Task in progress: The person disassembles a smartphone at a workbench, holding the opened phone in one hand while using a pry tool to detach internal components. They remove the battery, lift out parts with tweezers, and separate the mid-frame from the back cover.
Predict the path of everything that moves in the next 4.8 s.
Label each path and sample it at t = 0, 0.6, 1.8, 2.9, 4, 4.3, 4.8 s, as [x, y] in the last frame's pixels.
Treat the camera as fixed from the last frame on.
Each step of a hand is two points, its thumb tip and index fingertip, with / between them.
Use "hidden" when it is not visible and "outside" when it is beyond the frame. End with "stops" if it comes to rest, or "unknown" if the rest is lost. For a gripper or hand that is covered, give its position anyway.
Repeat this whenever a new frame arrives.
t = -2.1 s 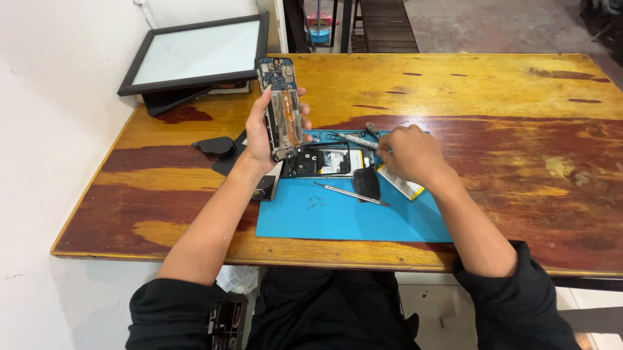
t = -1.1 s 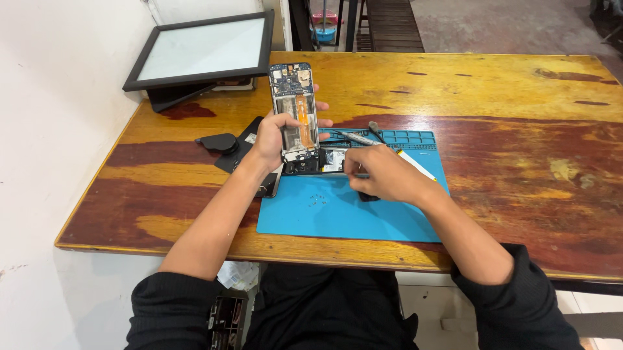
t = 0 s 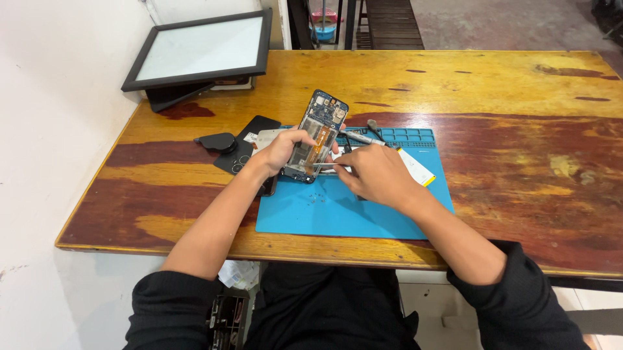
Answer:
opened smartphone with exposed circuitry: [315, 135] [320, 135] [297, 136] [308, 144] stops
thin metal pry tool: [341, 164] [347, 161] [322, 160] [319, 164] [314, 165] stops
left hand: [311, 141]/[337, 130] [311, 147]/[334, 132] [287, 150]/[317, 122] [300, 152]/[309, 150] [295, 159]/[323, 143] stops
right hand: [338, 169]/[339, 169] [344, 166]/[345, 160] [316, 166]/[315, 160] [307, 170]/[306, 167] [302, 174]/[299, 173] stops

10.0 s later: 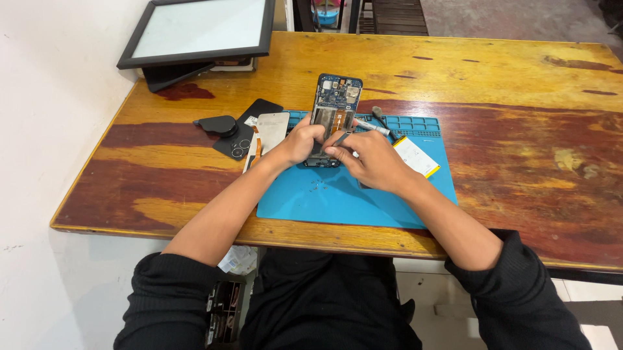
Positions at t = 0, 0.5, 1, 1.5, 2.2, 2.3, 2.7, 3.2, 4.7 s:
thin metal pry tool: [339, 141] [340, 141] [337, 144] [337, 144] [336, 146] [336, 148] [336, 149] [337, 146] [350, 133]
left hand: [323, 133]/[352, 120] [323, 133]/[352, 120] [320, 135]/[350, 119] [320, 135]/[350, 119] [320, 134]/[350, 118] [320, 134]/[350, 118] [320, 134]/[349, 119] [319, 134]/[347, 117] [324, 128]/[333, 124]

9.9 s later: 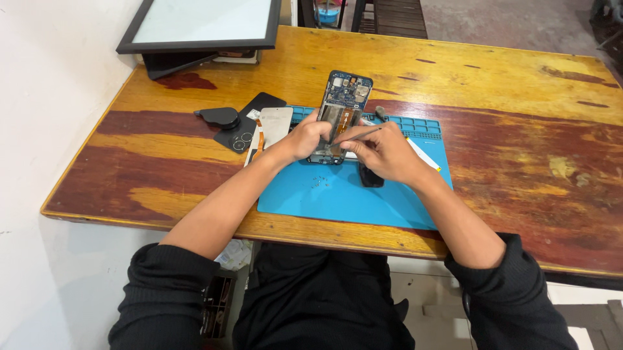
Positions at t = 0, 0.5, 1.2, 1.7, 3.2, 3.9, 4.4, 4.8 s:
thin metal pry tool: [357, 137] [353, 140] [341, 143] [346, 139] [336, 147] [340, 142] [336, 145] [339, 141]
right hand: [343, 147]/[338, 144] [340, 150]/[335, 148] [332, 153]/[331, 149] [333, 150]/[334, 146] [330, 154]/[329, 149] [332, 151]/[331, 148] [328, 155]/[329, 150] [330, 149]/[329, 147]

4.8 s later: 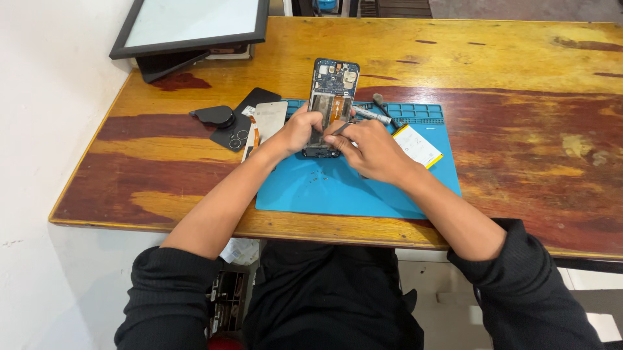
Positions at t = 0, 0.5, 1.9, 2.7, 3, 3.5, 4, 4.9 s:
thin metal pry tool: [338, 131] [338, 129] [334, 130] [337, 127] [337, 127] [340, 125] [344, 123] [347, 117]
left hand: [320, 123]/[348, 107] [319, 121]/[345, 109] [322, 121]/[349, 110] [325, 118]/[348, 110] [325, 118]/[349, 109] [325, 118]/[345, 111] [328, 112]/[327, 121] [327, 115]/[332, 118]
right hand: [329, 140]/[328, 138] [327, 140]/[327, 138] [328, 141]/[330, 137] [330, 140]/[332, 136] [330, 140]/[332, 136] [333, 135]/[330, 131] [333, 137]/[330, 135] [337, 128]/[336, 126]

